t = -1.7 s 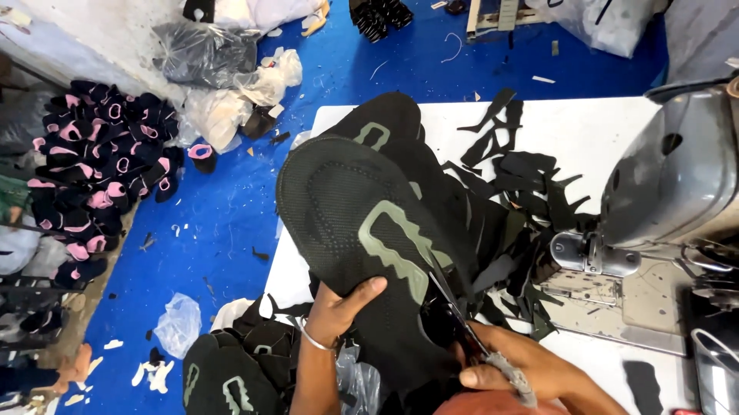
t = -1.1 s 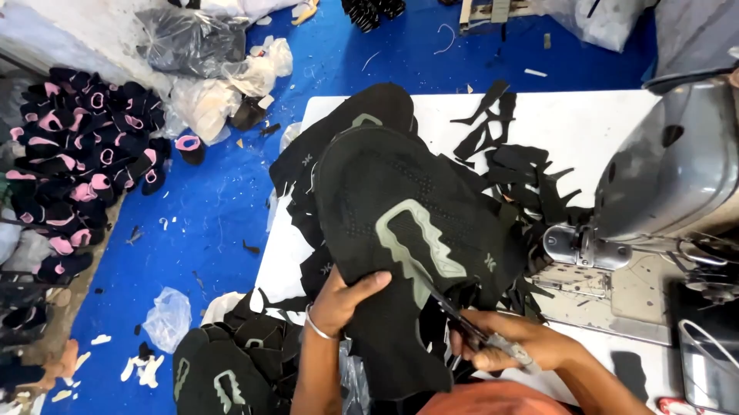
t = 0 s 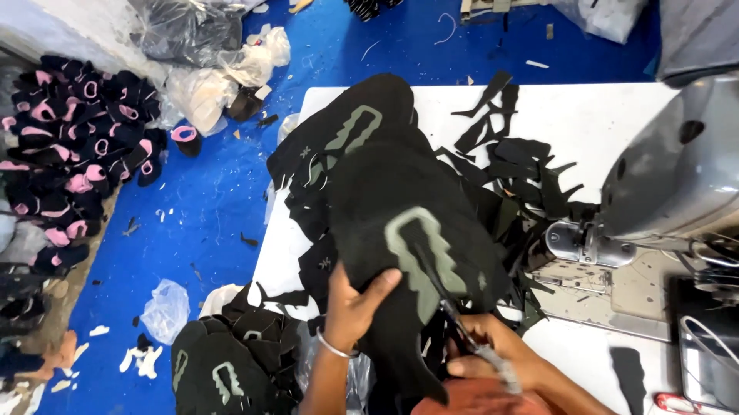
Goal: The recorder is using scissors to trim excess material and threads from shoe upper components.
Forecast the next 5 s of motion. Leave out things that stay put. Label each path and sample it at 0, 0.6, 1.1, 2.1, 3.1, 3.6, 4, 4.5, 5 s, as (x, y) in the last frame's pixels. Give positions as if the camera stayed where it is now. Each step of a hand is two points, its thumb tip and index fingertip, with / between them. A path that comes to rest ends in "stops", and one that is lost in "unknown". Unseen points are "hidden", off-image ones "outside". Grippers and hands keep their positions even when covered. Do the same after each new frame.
black shoe upper with green trim: (410, 242) (435, 256) (425, 253) (414, 245) (406, 262) (385, 261) (396, 257) (394, 268) (392, 266)
scissors with cloth-wrapped handle: (455, 319) (458, 325) (456, 323) (458, 318) (436, 324) (430, 316) (431, 316) (434, 325) (409, 289)
left hand: (396, 273)/(382, 242) (406, 279)/(400, 240) (408, 286)/(400, 255) (411, 291)/(403, 270) (380, 282)/(359, 234) (378, 290)/(355, 255) (371, 283)/(346, 251) (373, 288)/(346, 245) (376, 295)/(354, 268)
right hand: (449, 366)/(453, 356) (458, 374)/(461, 358) (449, 367)/(459, 351) (449, 359)/(449, 340) (439, 385)/(433, 357) (425, 367)/(409, 339) (428, 357)/(420, 350) (432, 365)/(418, 345) (423, 358)/(406, 323)

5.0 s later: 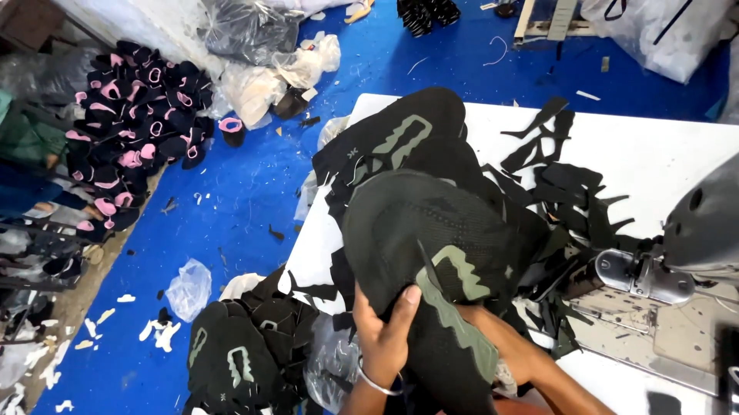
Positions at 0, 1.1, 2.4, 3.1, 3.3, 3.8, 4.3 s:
black shoe upper with green trim: (433, 267) (428, 247) (458, 253) (449, 248) (449, 257) (456, 263) (464, 281)
scissors with cloth-wrapped handle: (445, 294) hidden (489, 334) (483, 334) (501, 337) (519, 355) (471, 310)
left hand: (414, 293)/(394, 264) (416, 300)/(400, 277) (402, 266)/(396, 225) (410, 272)/(395, 243) (396, 286)/(393, 259) (425, 282)/(423, 252) (433, 282)/(429, 233)
right hand: (451, 363)/(436, 327) (455, 339)/(450, 306) (478, 345)/(466, 314) (467, 351)/(456, 330) (492, 344)/(476, 313) (498, 372)/(481, 331) (506, 392)/(485, 340)

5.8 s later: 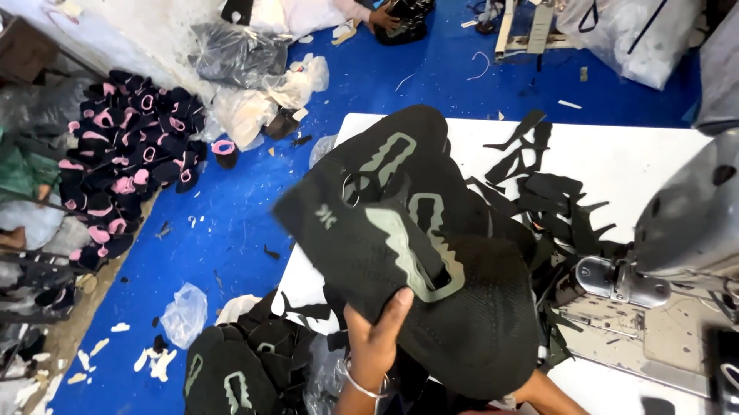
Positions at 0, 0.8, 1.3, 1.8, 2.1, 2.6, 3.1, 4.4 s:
black shoe upper with green trim: (421, 282) (432, 301) (437, 299) (443, 295) (457, 293) (452, 300) (457, 306) (431, 298)
scissors with cloth-wrapped handle: (436, 288) (444, 298) (448, 305) (447, 284) (459, 283) (456, 301) (459, 306) (455, 302)
left hand: (407, 298)/(403, 284) (414, 315)/(409, 297) (416, 310)/(407, 272) (414, 294)/(406, 278) (427, 295)/(417, 274) (419, 291)/(412, 264) (425, 301)/(418, 277) (404, 299)/(398, 281)
right hand: outside outside outside/(511, 412) outside/(515, 397) outside/(519, 396) outside/(522, 393) (527, 407)/(519, 381) (507, 350)/(502, 332)

